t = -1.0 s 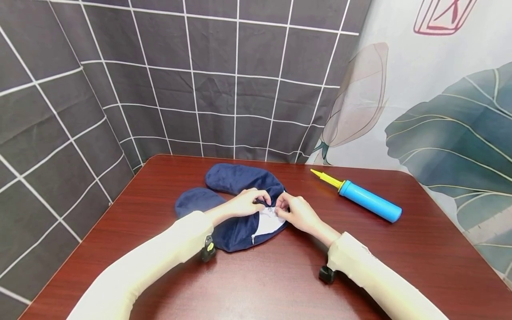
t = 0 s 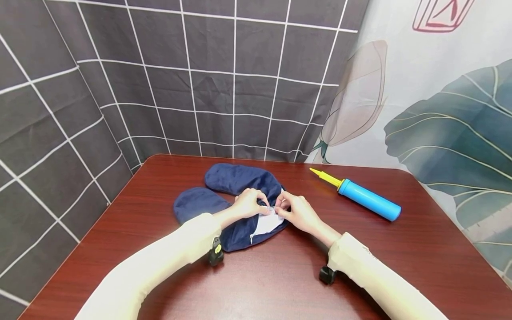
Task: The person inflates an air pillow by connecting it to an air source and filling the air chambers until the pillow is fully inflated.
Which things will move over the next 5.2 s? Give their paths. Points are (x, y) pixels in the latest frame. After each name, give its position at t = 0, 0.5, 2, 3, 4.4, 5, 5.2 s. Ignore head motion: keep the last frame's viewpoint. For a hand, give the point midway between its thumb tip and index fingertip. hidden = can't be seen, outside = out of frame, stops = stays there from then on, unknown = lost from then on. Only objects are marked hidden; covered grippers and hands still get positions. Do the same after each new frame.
blue hand pump with yellow nozzle: (362, 196) (362, 196) (361, 196) (361, 195) (344, 201) (339, 209) (338, 211)
right hand: (280, 209) (279, 210) (348, 182) (346, 187) (327, 198) (322, 209) (321, 211)

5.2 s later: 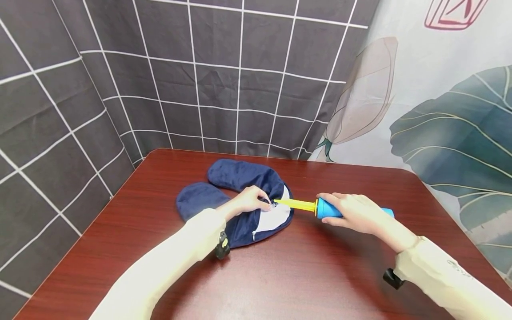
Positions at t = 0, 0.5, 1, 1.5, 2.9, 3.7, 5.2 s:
left hand: (274, 209) (274, 209) (273, 210) (273, 209) (274, 206) (294, 196) (313, 210)
right hand: (326, 210) (325, 212) (326, 213) (325, 211) (330, 216) (329, 215) (335, 216)

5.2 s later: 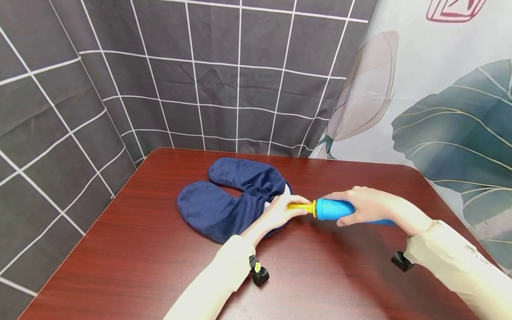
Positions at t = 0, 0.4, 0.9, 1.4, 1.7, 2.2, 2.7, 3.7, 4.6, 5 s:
blue hand pump with yellow nozzle: (346, 211) (365, 211) (393, 213) (417, 216) (407, 216) (387, 215) (363, 211) (341, 211) (381, 212) (404, 212)
right hand: (336, 213) (352, 214) (378, 214) (398, 212) (390, 214) (370, 215) (349, 212) (328, 213) (368, 214) (390, 212)

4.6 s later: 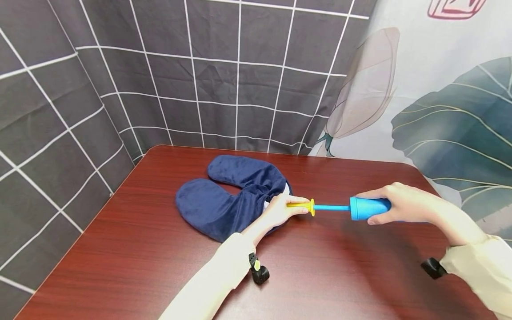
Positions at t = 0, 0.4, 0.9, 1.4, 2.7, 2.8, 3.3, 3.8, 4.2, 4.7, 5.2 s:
blue hand pump with yellow nozzle: (380, 210) (403, 210) (394, 209) (366, 204) (333, 203) (336, 203) (362, 205) (392, 207) (405, 207) (386, 206) (360, 203)
right hand: (367, 212) (389, 210) (377, 210) (355, 207) (324, 206) (325, 206) (351, 208) (377, 207) (388, 206) (371, 206) (348, 205)

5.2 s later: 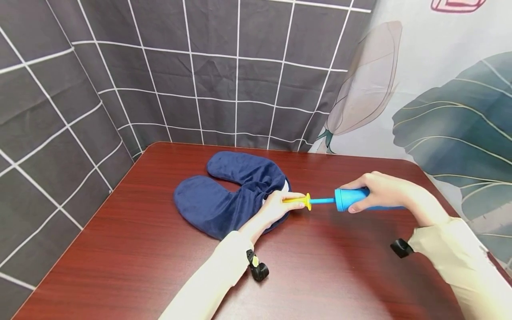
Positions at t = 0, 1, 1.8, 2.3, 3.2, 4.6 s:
blue hand pump with yellow nozzle: (361, 200) (333, 200) (362, 202) (390, 205) (398, 207) (337, 202)
right hand: (348, 203) (322, 202) (348, 204) (374, 205) (382, 206) (325, 203)

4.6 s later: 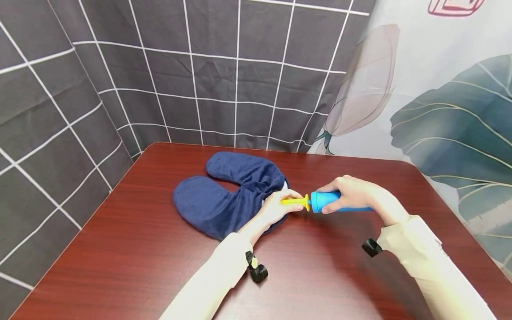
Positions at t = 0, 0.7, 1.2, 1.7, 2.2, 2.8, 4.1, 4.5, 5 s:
blue hand pump with yellow nozzle: (336, 202) (339, 204) (367, 206) (398, 207) (390, 205) (361, 202) (337, 206) (360, 207) (389, 208)
right hand: (323, 204) (326, 206) (352, 207) (381, 205) (373, 206) (347, 204) (327, 209) (347, 210) (374, 210)

